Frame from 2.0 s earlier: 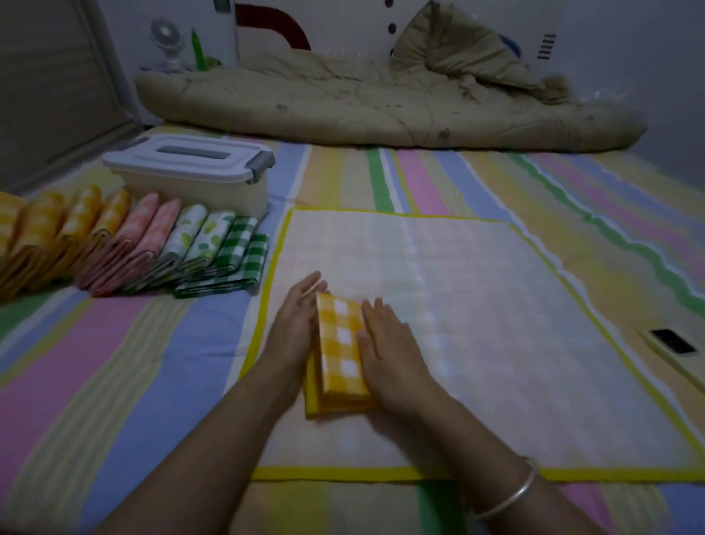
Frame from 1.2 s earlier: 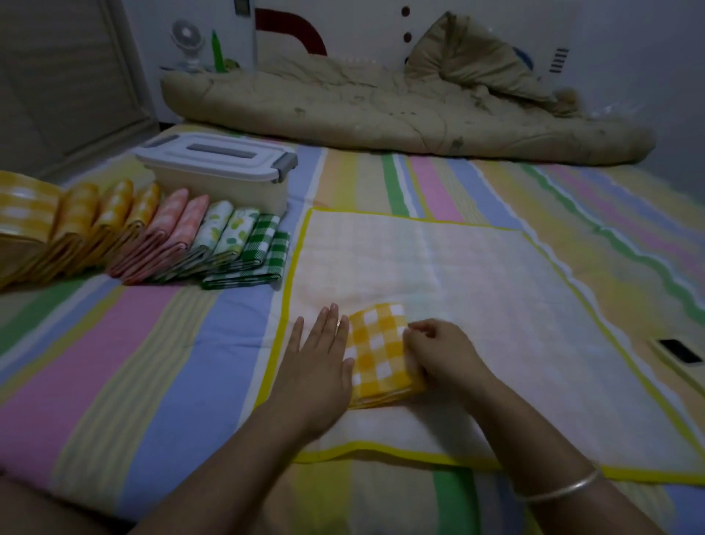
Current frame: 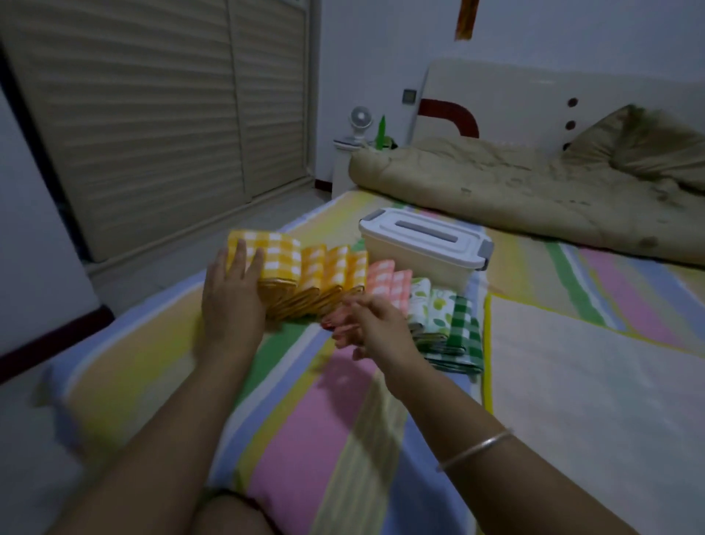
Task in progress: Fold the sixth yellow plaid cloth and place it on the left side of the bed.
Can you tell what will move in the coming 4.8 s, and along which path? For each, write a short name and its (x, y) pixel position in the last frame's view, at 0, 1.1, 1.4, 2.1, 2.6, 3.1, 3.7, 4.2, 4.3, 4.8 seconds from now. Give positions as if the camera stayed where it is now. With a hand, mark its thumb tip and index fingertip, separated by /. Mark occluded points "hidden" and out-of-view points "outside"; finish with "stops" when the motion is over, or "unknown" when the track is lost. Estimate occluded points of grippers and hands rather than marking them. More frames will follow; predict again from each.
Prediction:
yellow plaid cloth: (264, 263) (252, 275) (249, 275) (249, 275) (249, 275) hidden hidden hidden hidden hidden
yellow plaid cloth: (611, 425) (611, 425) (611, 425) (611, 425) (611, 433) (604, 442) (581, 444) (598, 444) (596, 444) (593, 441)
left hand: (249, 294)/(256, 251) (269, 323)/(243, 277) (317, 340)/(301, 272) outside outside (627, 484)/(578, 449) (581, 464)/(553, 440) (662, 511)/(633, 455) outside/(660, 487) (613, 494)/(609, 454)
right hand: (357, 307)/(344, 306) (419, 356)/(405, 350) (446, 360)/(429, 355) outside outside outside outside outside/(653, 475) outside/(651, 478) outside/(652, 479)

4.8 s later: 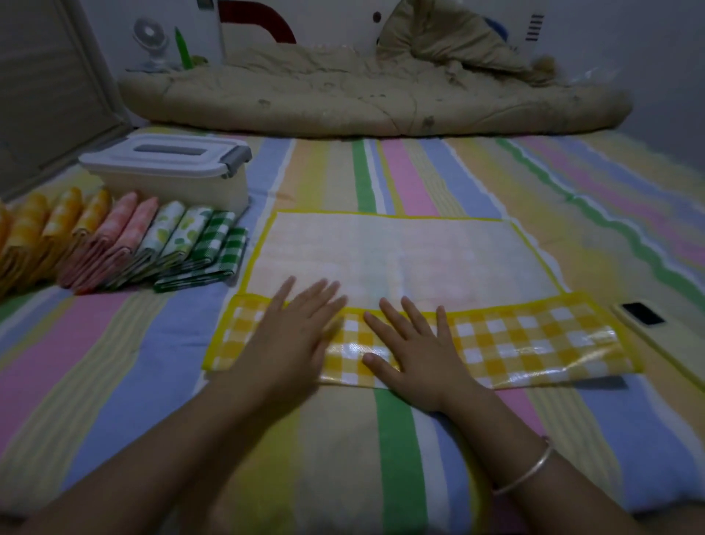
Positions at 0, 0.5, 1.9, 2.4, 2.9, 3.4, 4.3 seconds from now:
yellow plaid cloth: (399, 298) (386, 299) (379, 338) (388, 312) (385, 318) (392, 315) (387, 322)
left hand: (326, 330)/(337, 302) (346, 342)/(356, 304) (398, 310)/(395, 278) (349, 257)/(338, 238) (307, 216)/(328, 166) (299, 236)/(321, 204) (357, 285)/(352, 259)
right hand: (369, 354)/(366, 307) (485, 340)/(474, 296) (419, 200)/(414, 188) (431, 205)/(426, 195) (451, 230)/(440, 219) (458, 267)/(458, 252) (507, 279)/(507, 274)

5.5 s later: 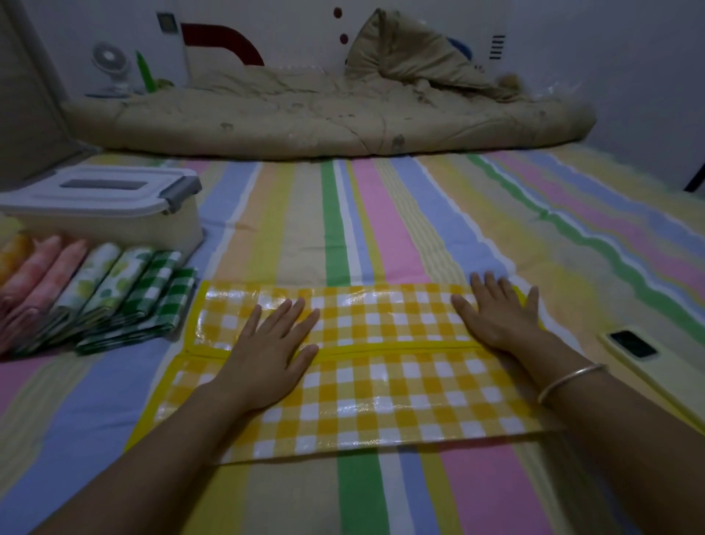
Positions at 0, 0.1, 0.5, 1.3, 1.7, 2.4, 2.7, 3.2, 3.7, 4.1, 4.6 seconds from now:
yellow plaid cloth: (369, 362) (368, 361) (374, 358) (367, 357) (373, 353) (366, 341) (366, 345) (361, 346) (369, 345) stops
left hand: (313, 343)/(317, 305) (312, 343)/(317, 305) (318, 340)/(313, 306) (354, 430)/(370, 411) (357, 345)/(359, 346) (348, 302)/(348, 301) (344, 306)/(347, 298) (265, 325)/(266, 297) (356, 353)/(358, 312) (355, 352)/(357, 313) (362, 356)/(356, 313)
right hand: (454, 296)/(475, 271) (454, 290)/(477, 261) (377, 341)/(383, 305) (367, 343)/(360, 333) (353, 303)/(366, 333) (381, 318)/(378, 289) (386, 325)/(378, 292) (385, 327)/(376, 293) (385, 324)/(378, 294) (459, 301)/(456, 280) (444, 368)/(443, 399)

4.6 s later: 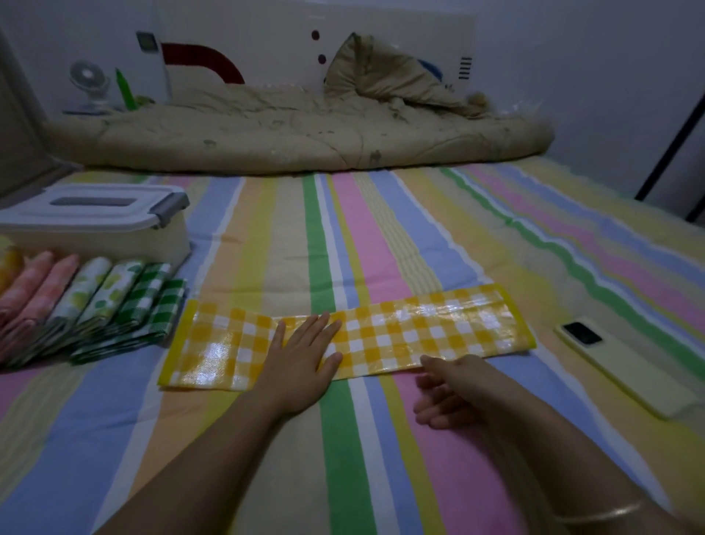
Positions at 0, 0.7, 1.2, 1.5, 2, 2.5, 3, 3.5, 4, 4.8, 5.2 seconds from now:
yellow plaid cloth: (352, 343) (362, 348) (320, 338) (271, 352) (268, 362) (275, 368) (273, 369) (281, 368) (318, 371) (317, 372) (257, 380)
left hand: (344, 353)/(339, 316) (370, 377)/(357, 326) (317, 336)/(327, 324) (165, 329)/(191, 342) (210, 361)/(193, 348) (283, 359)/(283, 323) (262, 374)/(270, 337) (265, 381)/(273, 335) (307, 387)/(304, 356) (315, 398)/(309, 339) (226, 328)/(239, 316)
right hand: (418, 360)/(418, 389) (447, 342)/(436, 339) (356, 331)/(349, 280) (296, 401)/(285, 336) (293, 337)/(294, 304) (292, 362)/(292, 324) (301, 345)/(299, 321) (350, 348)/(350, 365) (388, 353)/(390, 357) (335, 360)/(343, 342) (251, 409)/(247, 349)

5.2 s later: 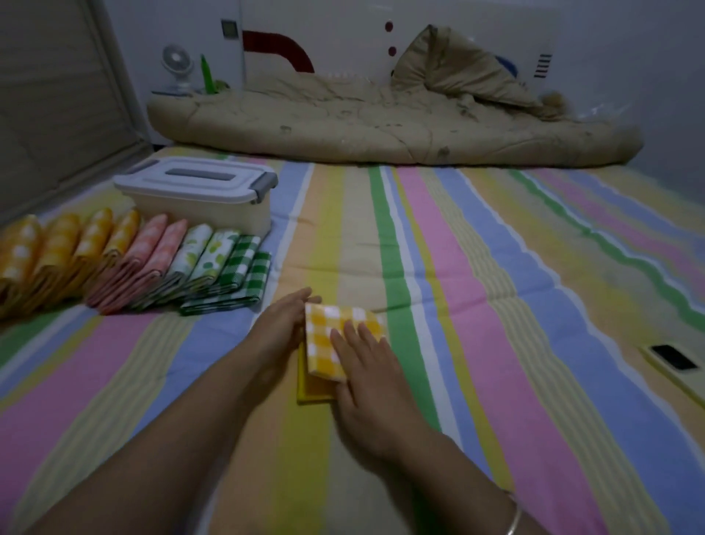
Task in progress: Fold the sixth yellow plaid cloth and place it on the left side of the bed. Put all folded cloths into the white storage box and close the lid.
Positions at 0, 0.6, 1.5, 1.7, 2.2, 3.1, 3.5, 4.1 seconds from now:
yellow plaid cloth: (339, 353) (350, 358) (77, 273) outside outside outside outside outside
bunch of folded patterned cloths: (132, 263) (132, 263) (132, 263) (132, 263) (179, 268) (148, 273) (148, 274) (158, 273)
left hand: (313, 302)/(322, 292) (332, 365)/(326, 318) (77, 349)/(70, 274) outside outside (44, 303)/outside (51, 304)/outside (34, 275)/outside
right hand: (342, 377)/(333, 323) (380, 334)/(383, 334) (134, 276)/(145, 263) (141, 307)/(136, 293) (235, 265)/(252, 249) (96, 226)/(162, 206) (73, 221)/(115, 234) (46, 210)/(109, 227)

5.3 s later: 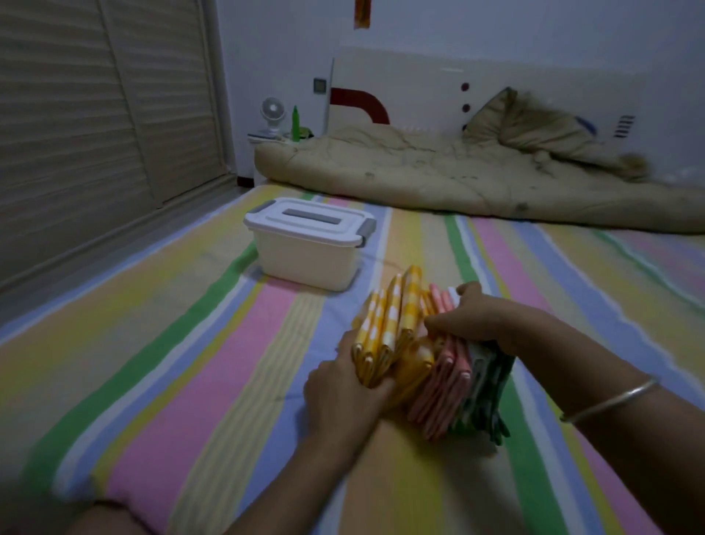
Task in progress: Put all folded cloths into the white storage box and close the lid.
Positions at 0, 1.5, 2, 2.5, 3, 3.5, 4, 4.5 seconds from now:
bunch of folded patterned cloths: (427, 359) (432, 383) (433, 388) (443, 372) (443, 367) (445, 362) (451, 366) (439, 364)
white lidded storage box: (310, 242) (310, 242) (310, 242) (310, 242) (310, 240) (342, 264) (356, 277) (355, 279)
left hand: (394, 375)/(363, 325) (394, 320)/(377, 334) (348, 364)/(377, 354) (367, 361)/(399, 345) (331, 250)/(335, 217) (382, 268)/(378, 267) (319, 248)/(284, 237) (283, 249)/(282, 262)
right hand: (422, 315)/(470, 281) (408, 315)/(459, 298) (360, 318)/(424, 284) (391, 330)/(434, 286) (395, 339)/(432, 288) (397, 342)/(430, 298) (395, 344)/(434, 264) (393, 342)/(427, 271)

